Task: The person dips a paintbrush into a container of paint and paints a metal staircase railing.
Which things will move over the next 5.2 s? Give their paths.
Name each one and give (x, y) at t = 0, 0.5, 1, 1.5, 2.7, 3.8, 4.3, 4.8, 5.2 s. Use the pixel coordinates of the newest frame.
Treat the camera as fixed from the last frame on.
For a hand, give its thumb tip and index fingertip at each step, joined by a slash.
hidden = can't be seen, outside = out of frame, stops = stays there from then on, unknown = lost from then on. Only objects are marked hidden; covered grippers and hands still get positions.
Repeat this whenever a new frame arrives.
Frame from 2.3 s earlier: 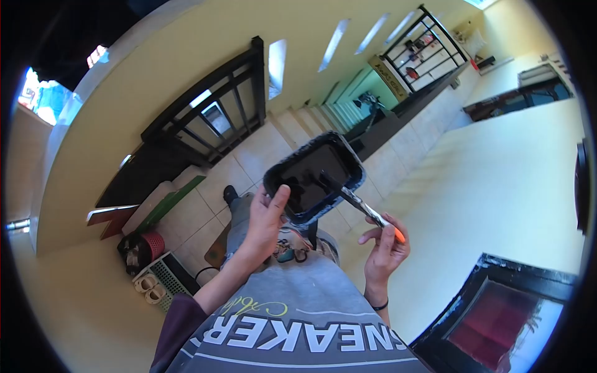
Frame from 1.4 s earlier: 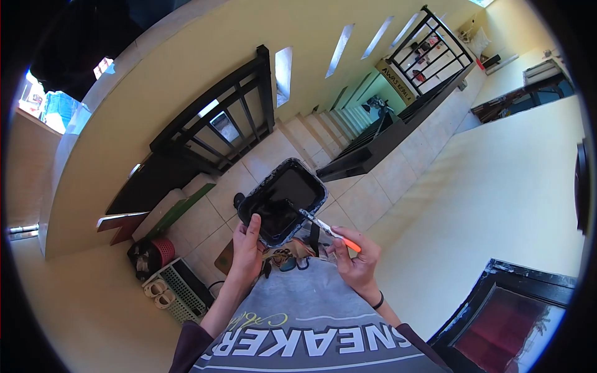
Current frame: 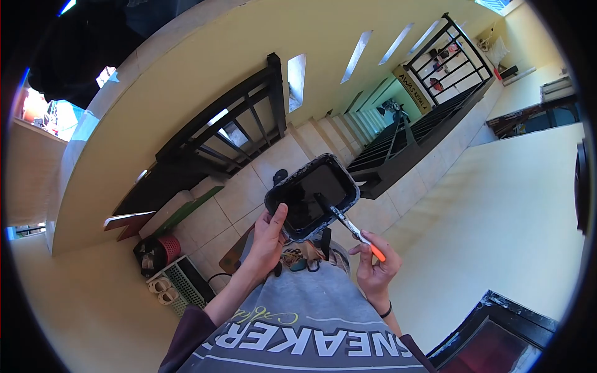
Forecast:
black rectangular paint container: (312, 197) (322, 111) (316, 80) (293, 67) (306, 49) (343, 32) (357, 26) (394, 45) (400, 58)
orange-tipped paintbrush: (350, 227) (357, 133) (344, 84) (336, 61) (348, 49) (381, 32) (386, 24) (415, 50) (421, 60)
left hand: (280, 206)/(287, 204) (294, 111)/(298, 118) (287, 74)/(292, 81) (266, 53)/(275, 65) (281, 36)/(291, 47) (324, 18)/(329, 29) (339, 13)/(344, 23) (381, 35)/(384, 42) (390, 49)/(392, 55)
right hand: (364, 245)/(367, 236) (370, 147)/(373, 142) (345, 94)/(351, 84) (330, 73)/(341, 58) (342, 63)/(353, 46) (377, 39)/(385, 30) (385, 31)/(391, 25) (419, 52)/(419, 52) (422, 60)/(422, 61)

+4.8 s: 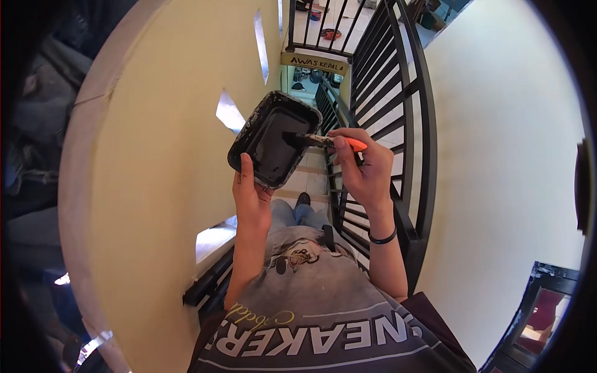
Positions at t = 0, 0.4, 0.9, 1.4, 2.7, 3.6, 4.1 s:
black rectangular paint container: (275, 139) (296, 122) (290, 101) (283, 98) (297, 90) (302, 66) (293, 62)
orange-tipped paintbrush: (325, 141) (336, 112) (337, 85) (312, 89) (312, 92) (314, 70) (308, 63)
left hand: (241, 156)/(255, 145) (272, 131)/(281, 128) (271, 110)/(277, 108) (268, 103)/(274, 102) (286, 89)/(289, 91) (293, 67)/(294, 68) (285, 63)/(287, 65)
right hand: (335, 139)/(334, 134) (338, 109)/(338, 109) (333, 86)/(336, 88) (311, 90)/(313, 89) (312, 98)/(315, 92) (315, 73)/(316, 70) (312, 66)/(313, 63)

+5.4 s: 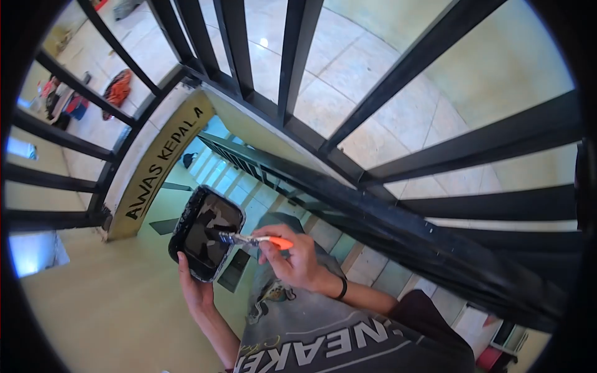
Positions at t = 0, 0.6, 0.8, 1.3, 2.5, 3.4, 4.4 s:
black rectangular paint container: (207, 233) (237, 214) (253, 217) (298, 209) (389, 307) (388, 313) (377, 305)
orange-tipped paintbrush: (252, 241) (305, 265) (341, 291) (365, 295) (415, 372) outside (380, 356)
left hand: (179, 254)/(191, 237) (193, 209)/(211, 196) (211, 209)/(226, 198) (247, 201)/(259, 193) (397, 298)/(387, 284) (388, 303)/(381, 301) (370, 296)/(373, 288)
right hand: (264, 242)/(259, 235) (308, 269)/(312, 262) (341, 294)/(346, 291) (362, 301)/(366, 295) outside/(415, 371) outside (376, 361)/(382, 358)

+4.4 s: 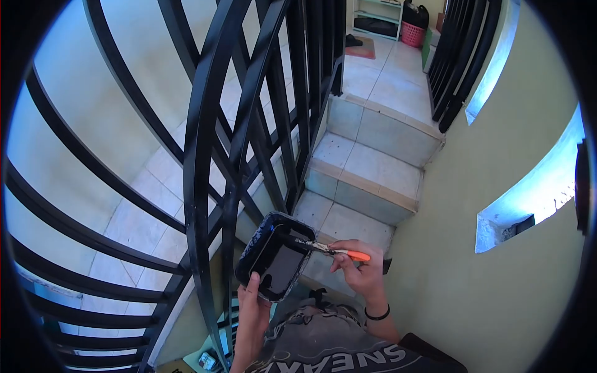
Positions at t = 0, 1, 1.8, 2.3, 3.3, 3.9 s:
black rectangular paint container: (276, 256) (262, 279) (251, 300) (247, 300) (250, 290) (252, 280)
orange-tipped paintbrush: (328, 249) (300, 277) (273, 296) (273, 299) (282, 287) (287, 280)
left hand: (254, 275)/(259, 263) (243, 299)/(246, 285) (236, 320)/(236, 308) (233, 322)/(235, 309) (236, 309)/(237, 297) (236, 300)/(239, 289)
right hand: (336, 252)/(332, 246) (307, 282)/(305, 274) (283, 297)/(278, 292) (281, 301)/(278, 295) (287, 290)/(287, 283) (295, 285)/(293, 276)

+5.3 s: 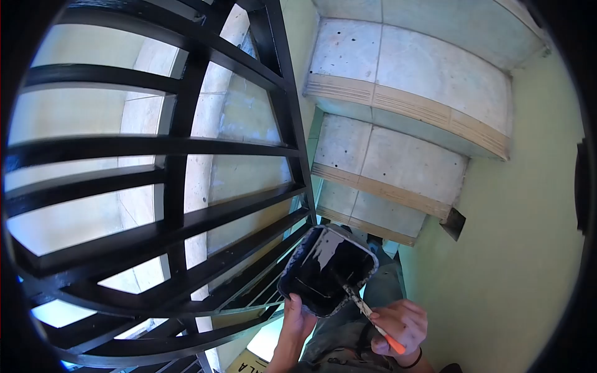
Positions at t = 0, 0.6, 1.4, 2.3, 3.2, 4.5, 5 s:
black rectangular paint container: (328, 270) (330, 263) (268, 359) (260, 359) (266, 365) (274, 369) (271, 368)
orange-tipped paintbrush: (367, 311) (349, 307) outside (291, 372) (179, 347) (201, 341) (197, 335)
left hand: (288, 293)/(304, 270) (292, 290)/(306, 267) outside/(258, 355) (245, 372)/(251, 354) outside/(262, 360) outside/(267, 364) outside/(267, 364)
right hand: (373, 335)/(376, 317) (372, 343)/(368, 312) outside outside (202, 350)/(186, 355) (225, 344)/(210, 345) (208, 336)/(197, 338)

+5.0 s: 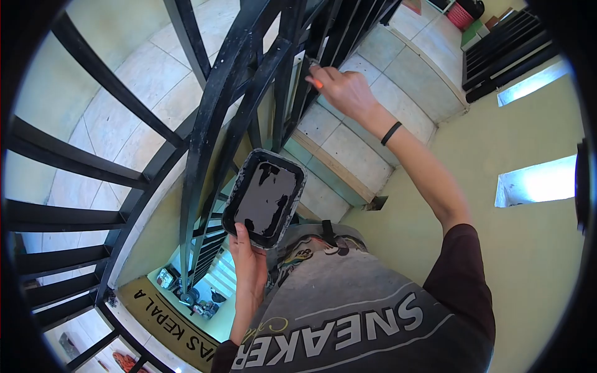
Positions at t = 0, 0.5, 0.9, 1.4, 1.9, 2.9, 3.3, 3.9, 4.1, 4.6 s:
black rectangular paint container: (265, 199) (261, 202) (261, 201) (264, 199) (271, 199) (281, 195) (282, 193) (281, 194) (284, 193) (273, 195)
orange-tipped paintbrush: (312, 70) (318, 54) (318, 41) (329, 46) (331, 38) (341, 35) (343, 37) (332, 53) (331, 50) (320, 68)
left hand: (237, 223)/(244, 211) (234, 226)/(239, 216) (233, 226)/(239, 216) (235, 222)/(242, 208) (240, 222)/(250, 206) (251, 216)/(257, 202) (252, 214)/(259, 200) (252, 213)/(259, 199) (254, 211)/(260, 198) (240, 218)/(251, 204)
right hand: (312, 78)/(317, 68) (315, 63)/(321, 54) (316, 56)/(320, 45) (342, 76)/(333, 65) (336, 63)/(330, 52) (353, 65)/(340, 51) (356, 70)/(342, 54) (345, 84)/(334, 69) (336, 84)/(327, 70) (319, 88)/(321, 76)

